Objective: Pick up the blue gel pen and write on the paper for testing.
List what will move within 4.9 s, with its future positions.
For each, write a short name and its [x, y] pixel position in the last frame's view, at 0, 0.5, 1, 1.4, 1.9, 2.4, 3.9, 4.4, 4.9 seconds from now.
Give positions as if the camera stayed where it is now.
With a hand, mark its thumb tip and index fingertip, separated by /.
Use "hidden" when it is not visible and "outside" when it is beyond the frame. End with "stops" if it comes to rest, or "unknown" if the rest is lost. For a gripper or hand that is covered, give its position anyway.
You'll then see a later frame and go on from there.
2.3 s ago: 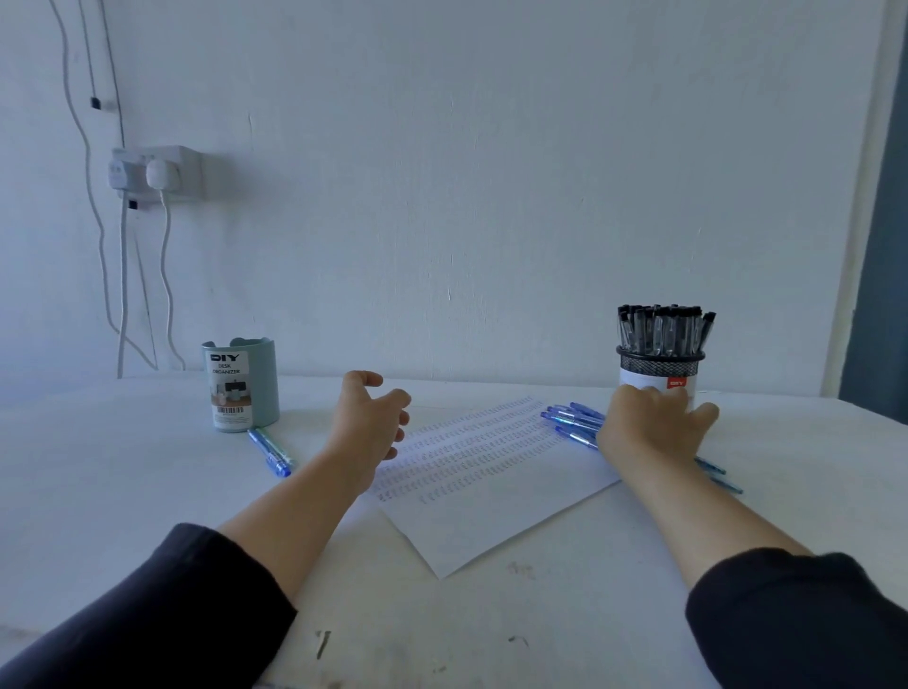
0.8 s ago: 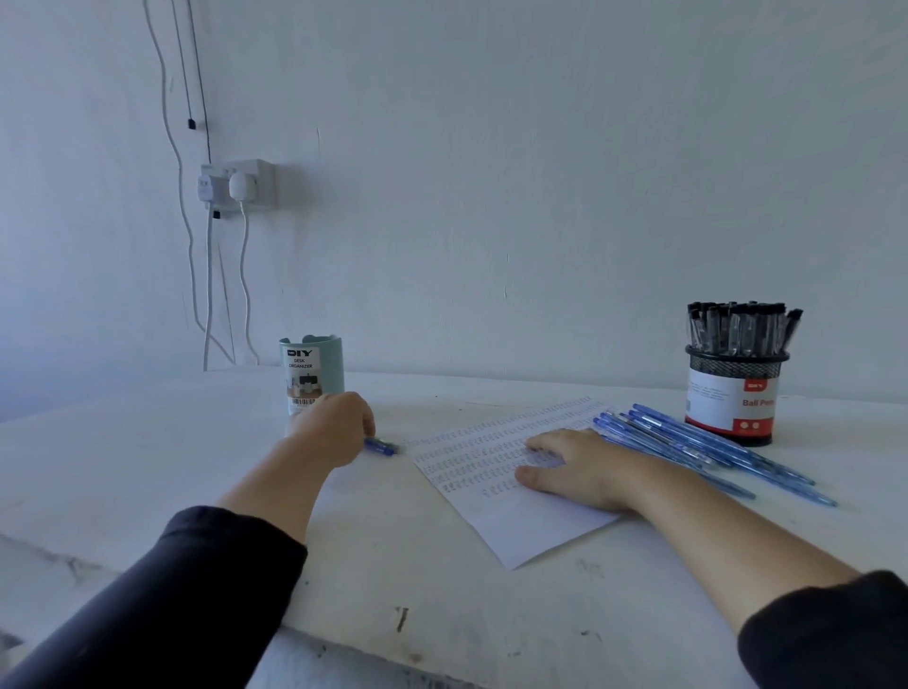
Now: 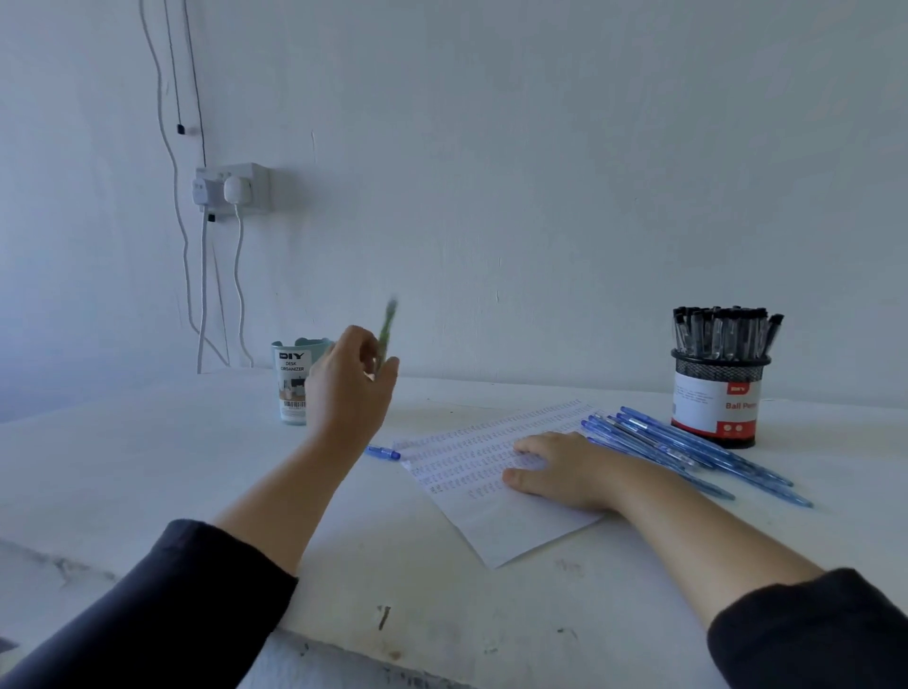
green pen: [383, 341] [391, 415] [420, 424] [424, 425] [428, 425] [416, 420] hidden hidden hidden
left hand: [387, 359]/[379, 362] [447, 454]/[440, 444] [456, 471]/[458, 467] [458, 473]/[458, 469] [461, 474]/[460, 471] [453, 463]/[452, 460] unknown

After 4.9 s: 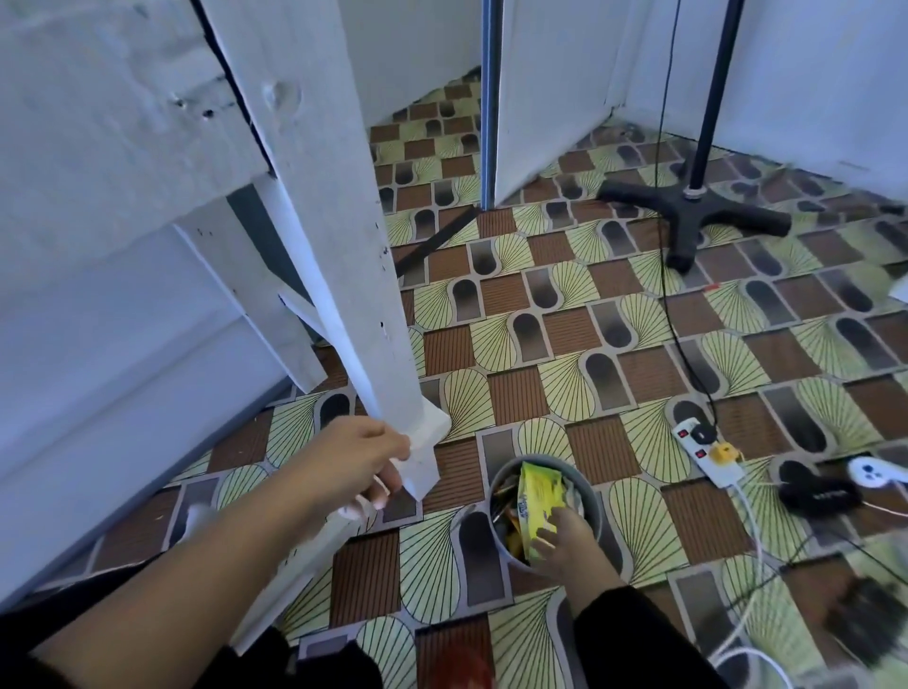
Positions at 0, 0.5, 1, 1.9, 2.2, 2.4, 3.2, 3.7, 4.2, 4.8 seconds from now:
left hand: [404, 444]/[409, 462] [246, 205]/[267, 233] unknown
right hand: [547, 511]/[544, 518] [496, 198]/[494, 186] unknown

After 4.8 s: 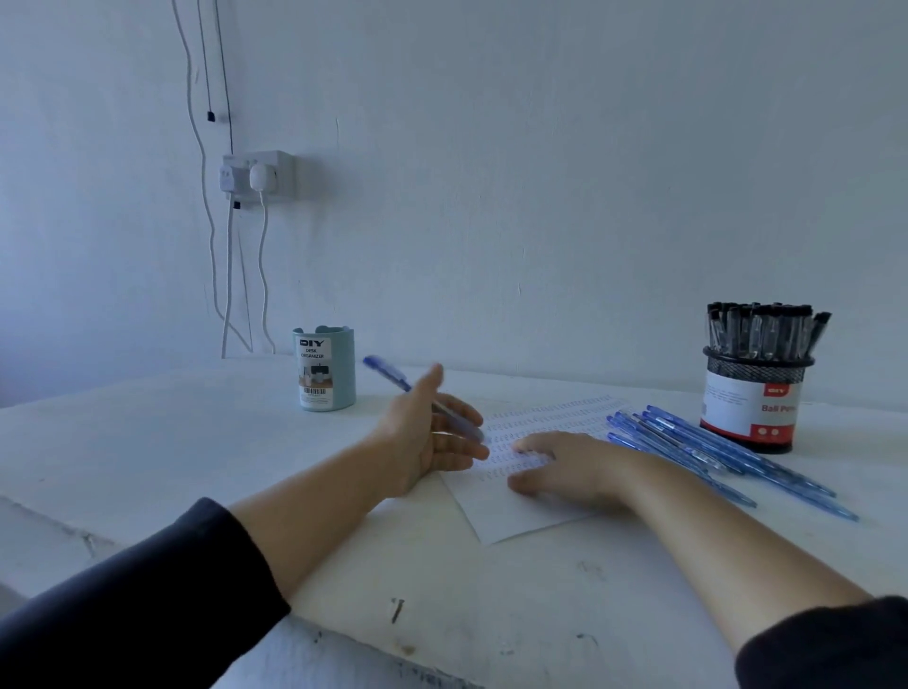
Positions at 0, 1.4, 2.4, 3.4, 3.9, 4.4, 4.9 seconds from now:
blue gel pen: [426, 399] [427, 409] [430, 409] [434, 411] [435, 410] [395, 374] [498, 385]
left hand: [445, 366]/[480, 423] [462, 455]/[463, 451] [464, 458]/[465, 456] [468, 458]/[471, 457] [468, 459]/[472, 459] [426, 386]/[434, 386] [491, 371]/[510, 371]
right hand: [506, 481]/[505, 439] [506, 481]/[505, 440] [504, 479]/[504, 439] [503, 480]/[504, 441] [503, 478]/[504, 439] [513, 484]/[504, 453] [611, 409]/[591, 403]

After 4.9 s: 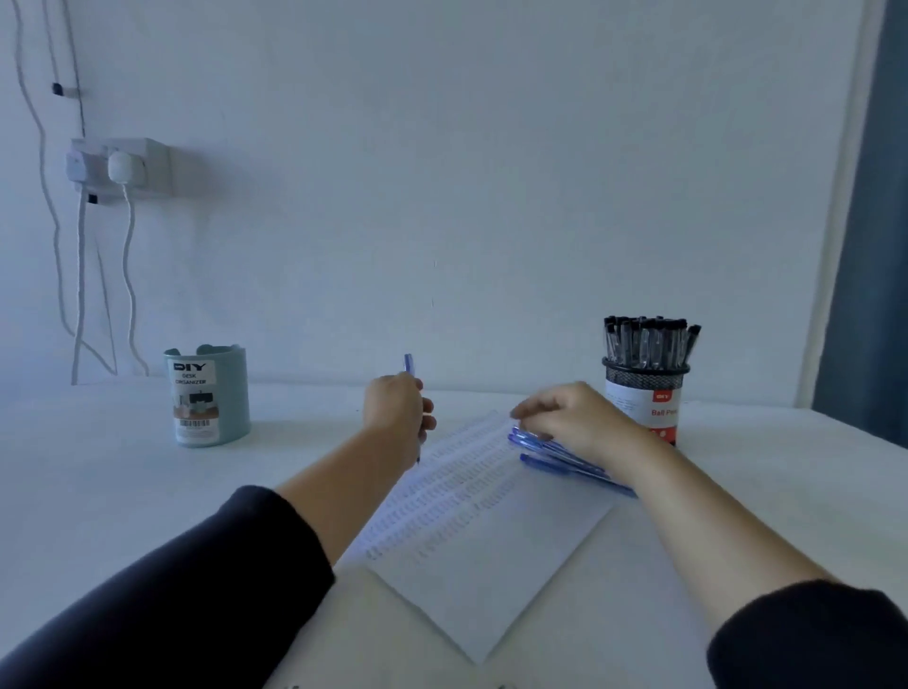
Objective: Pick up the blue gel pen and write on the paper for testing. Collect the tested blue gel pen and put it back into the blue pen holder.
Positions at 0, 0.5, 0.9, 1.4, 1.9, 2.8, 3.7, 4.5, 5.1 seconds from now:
blue gel pen: [413, 405] [400, 397] [406, 426] [467, 497] hidden hidden hidden hidden hidden
large bunch of blue pens: [582, 462] [583, 454] [572, 468] [541, 487] [563, 483] [469, 369] [499, 380] [485, 366] [465, 260]
small bunch of blue pens: hidden hidden hidden hidden [453, 504] [262, 333] [288, 317] [341, 336] [387, 361]
light blue pen holder: [207, 395] [207, 395] [207, 395] [207, 395] [207, 395] [186, 389] [369, 408] stops
left hand: [405, 390]/[425, 390] [399, 381]/[415, 395] [414, 408]/[417, 428] [481, 439]/[446, 455] [482, 476]/[461, 444] [246, 348]/[255, 337] [314, 313]/[311, 329] [373, 343]/[367, 357] [353, 338]/[364, 354]
right hand: [525, 424]/[506, 419] [579, 443]/[598, 448] [567, 452]/[588, 434] [528, 465]/[561, 457] [527, 467]/[552, 460] [462, 364]/[474, 355] [499, 374]/[502, 371] [482, 371]/[487, 365] [473, 284]/[484, 268]

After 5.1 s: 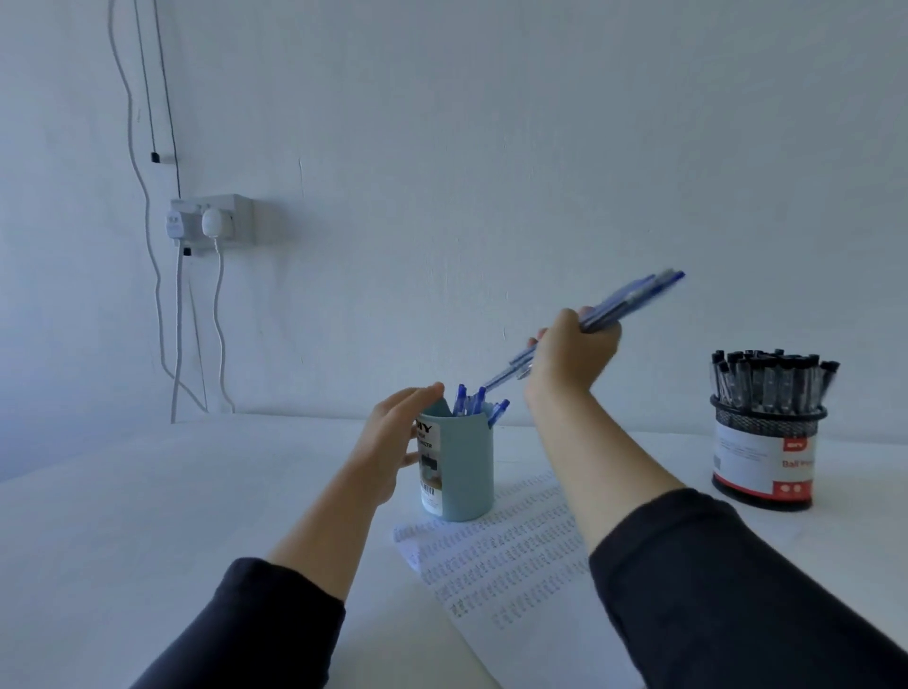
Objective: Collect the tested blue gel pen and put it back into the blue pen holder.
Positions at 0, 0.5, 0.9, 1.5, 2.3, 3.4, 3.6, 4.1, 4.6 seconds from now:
large bunch of blue pens: [593, 321] [447, 344] [460, 388] stops
clear blue pen: hidden hidden [522, 430] [518, 471] [483, 386] hidden hidden hidden hidden
light blue pen holder: [455, 460] [455, 460] [457, 462] [457, 462] [458, 462] [440, 430] [449, 435] [487, 440] [487, 441]
sheet of paper with writing: [567, 582] [567, 582] [567, 582] [567, 582] [567, 582] [546, 604] [529, 593] [546, 593] [546, 593]
black mesh holder of black pens: [766, 432] [766, 432] [766, 432] [766, 432] [766, 432] [766, 432] [766, 432] [766, 432] [747, 427]
left hand: [439, 385]/[450, 400] [433, 378]/[447, 398] [444, 375]/[446, 376] [465, 394]/[446, 367] [480, 412]/[451, 370] [467, 410]/[401, 354] [482, 414]/[432, 387] [520, 441]/[459, 398] [513, 472]/[475, 422]
right hand: [564, 325]/[578, 309] [451, 361]/[450, 354] [435, 367]/[466, 350] [537, 464]/[526, 450] [484, 385]/[476, 379] [499, 548]/[546, 498] [497, 533]/[529, 473] [610, 432]/[646, 408] [699, 432]/[776, 419]

